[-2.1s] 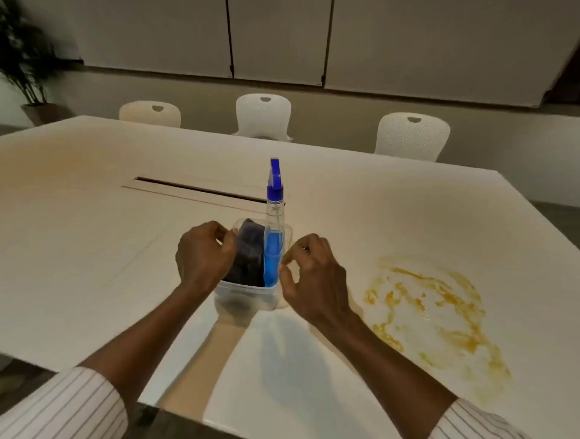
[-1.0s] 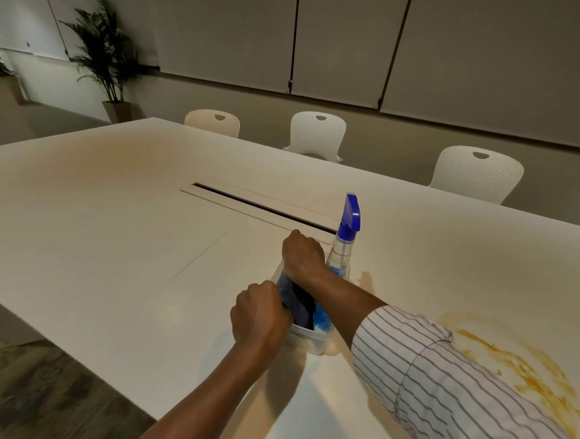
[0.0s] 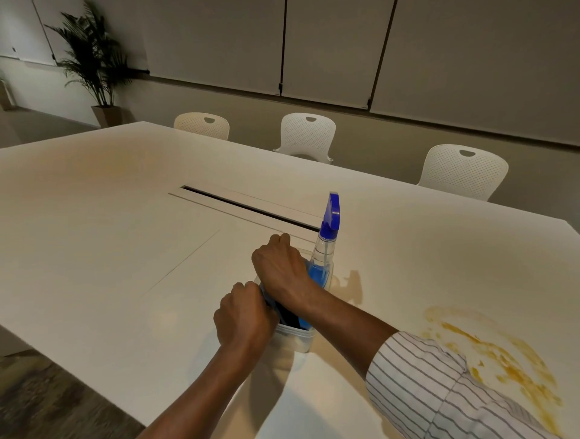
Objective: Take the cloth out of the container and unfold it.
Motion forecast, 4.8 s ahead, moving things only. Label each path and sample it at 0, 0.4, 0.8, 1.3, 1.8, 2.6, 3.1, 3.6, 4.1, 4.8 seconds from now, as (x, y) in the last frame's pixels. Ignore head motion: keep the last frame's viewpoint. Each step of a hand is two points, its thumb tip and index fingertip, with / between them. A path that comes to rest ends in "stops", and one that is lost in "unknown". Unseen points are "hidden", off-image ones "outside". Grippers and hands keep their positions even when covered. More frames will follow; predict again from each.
dark gray microfiber cloth: (284, 308) (273, 312) (272, 309) (284, 286) (281, 281) (258, 257) (298, 324) (341, 344) (307, 337) (251, 355)
left hand: (265, 297)/(255, 298) (279, 288)/(259, 267) (273, 281)/(260, 262) (274, 280)/(274, 256) (263, 279)/(266, 262) (240, 243)/(239, 226) (293, 297)/(286, 270) (315, 265)/(313, 235) (320, 261)/(328, 236) (222, 226)/(241, 268)
right hand: (266, 269)/(269, 263) (263, 279)/(268, 257) (270, 281)/(272, 266) (307, 276)/(341, 267) (303, 269)/(331, 252) (313, 277)/(334, 264) (310, 309)/(325, 286) (360, 296)/(346, 283) (344, 272)/(329, 261) (318, 271)/(326, 277)

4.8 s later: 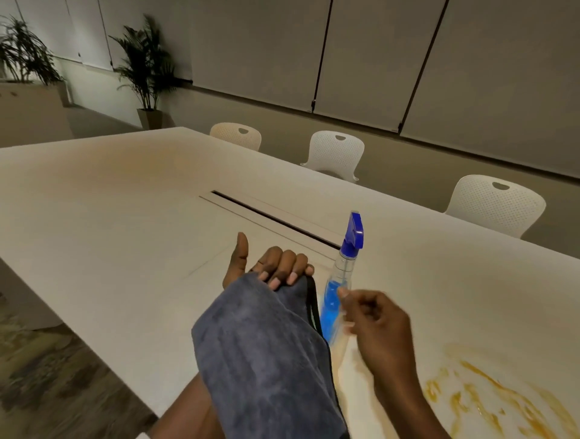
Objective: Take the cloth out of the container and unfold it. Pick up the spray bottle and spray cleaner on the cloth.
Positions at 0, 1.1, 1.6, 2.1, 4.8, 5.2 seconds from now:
dark gray microfiber cloth: (267, 362) (245, 336) (248, 336) (251, 336) hidden outside
blue spray bottle: (340, 279) (372, 275) (372, 314) (371, 383) (445, 346) (445, 346)
left hand: (253, 234)/(267, 276) (243, 205)/(255, 250) unknown
right hand: (340, 288)/(347, 295) (365, 235)/(351, 228) unknown

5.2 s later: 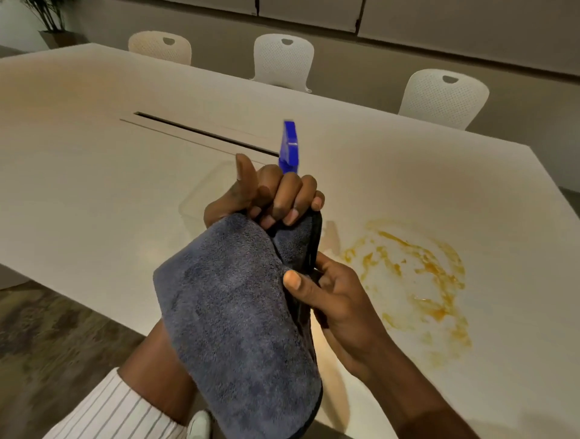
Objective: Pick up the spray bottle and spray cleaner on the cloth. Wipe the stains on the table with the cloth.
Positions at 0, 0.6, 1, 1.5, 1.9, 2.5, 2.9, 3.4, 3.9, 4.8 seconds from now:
dark gray microfiber cloth: (243, 321) (424, 302) (473, 296) (443, 298) (419, 330) (405, 319) (384, 274) (415, 286) (446, 312) (431, 258)
left hand: (283, 149)/(265, 204) (393, 269)/(397, 244) (359, 274)/(356, 254) (333, 340)/(325, 280) (335, 336)/(325, 280) (323, 319)/(314, 273) (325, 320)/(316, 273) (324, 319)/(316, 276) stops
right hand: (279, 280)/(278, 253) (465, 253)/(432, 248) (527, 270)/(503, 264) (443, 324)/(451, 292) (400, 376)/(399, 331) (388, 364)/(381, 316) (365, 305)/(360, 272) (391, 317)/(388, 286) (434, 359)/(417, 309) (401, 278)/(404, 256)

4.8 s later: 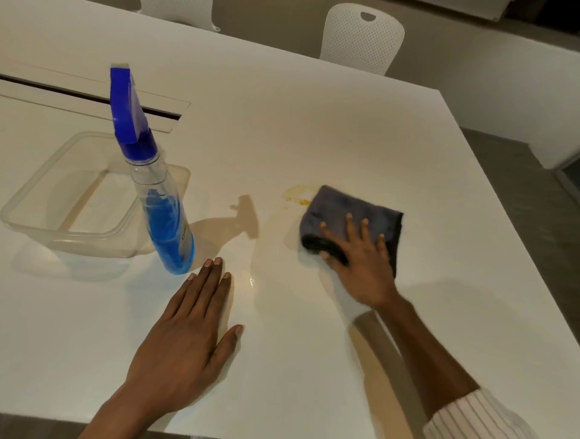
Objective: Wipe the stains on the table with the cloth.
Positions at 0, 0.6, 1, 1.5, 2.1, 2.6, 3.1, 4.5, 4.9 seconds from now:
dark gray microfiber cloth: (352, 226) (367, 203) (369, 230) (335, 230) (324, 203) (344, 179) (328, 194) (340, 248) (291, 299)
left hand: (237, 325)/(226, 275) (237, 325)/(225, 274) (238, 327)/(224, 275) (239, 328)/(225, 277) (239, 328)/(225, 277) (240, 325)/(226, 274) (242, 325)/(225, 274) (196, 322)/(209, 280) (189, 322)/(201, 280)
right hand: (323, 253)/(325, 226) (340, 224)/(341, 199) (356, 259)/(348, 231) (320, 264)/(313, 230) (304, 228)/(302, 201) (322, 194)/(329, 173) (317, 218)/(309, 195) (329, 283)/(317, 249) (285, 351)/(265, 308)

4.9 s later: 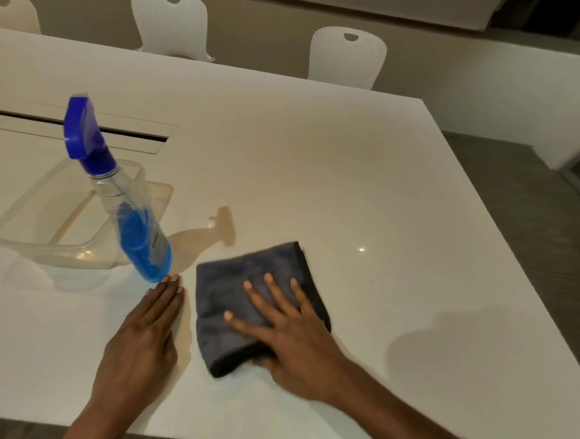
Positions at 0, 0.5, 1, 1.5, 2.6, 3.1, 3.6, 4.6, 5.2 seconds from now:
dark gray microfiber cloth: (258, 303) (413, 289) (363, 332) (308, 204) (244, 230) (343, 263) (325, 330) (280, 284) (259, 190)
left hand: (163, 330)/(176, 289) (174, 325)/(176, 295) (175, 324)/(176, 295) (169, 329)/(179, 290) (165, 327)/(179, 286) (171, 328)/(181, 293) (178, 321)/(179, 293) stops
right hand: (251, 354)/(231, 312) (399, 332)/(389, 286) (363, 381)/(341, 336) (286, 227)/(284, 203) (227, 265)/(220, 234) (341, 301)/(322, 265) (310, 388)/(300, 332) (283, 328)/(256, 293) (246, 216)/(239, 194)

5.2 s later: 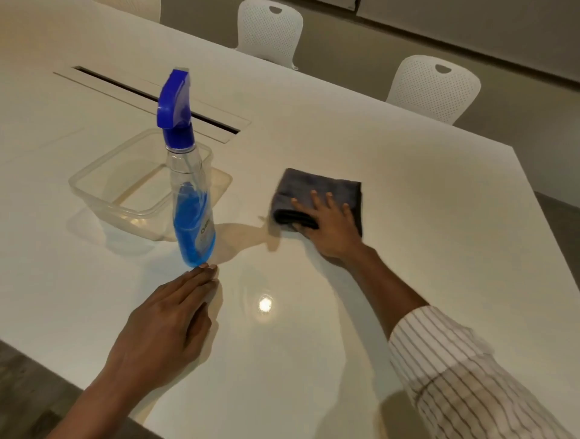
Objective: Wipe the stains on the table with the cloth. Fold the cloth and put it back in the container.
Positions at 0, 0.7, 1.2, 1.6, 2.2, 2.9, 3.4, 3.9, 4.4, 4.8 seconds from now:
dark gray microfiber cloth: (317, 202) (435, 304) (339, 385) (377, 271) (381, 317) (248, 422) (134, 381) (36, 374) (67, 353) (80, 367)
left hand: (204, 313)/(213, 286) (204, 314)/(213, 288) (207, 313)/(213, 287) (216, 315)/(216, 286) (214, 314)/(216, 286) (203, 314)/(214, 283) (51, 333)/(95, 309) outside outside (13, 388)/(56, 340)
right hand: (297, 225)/(295, 200) (416, 341)/(409, 298) outside/(311, 382) (361, 308)/(353, 271) (345, 346)/(351, 298) outside/(247, 427) (219, 332)/(187, 332) (151, 355)/(117, 319) (190, 318)/(136, 341) (194, 314)/(142, 338)

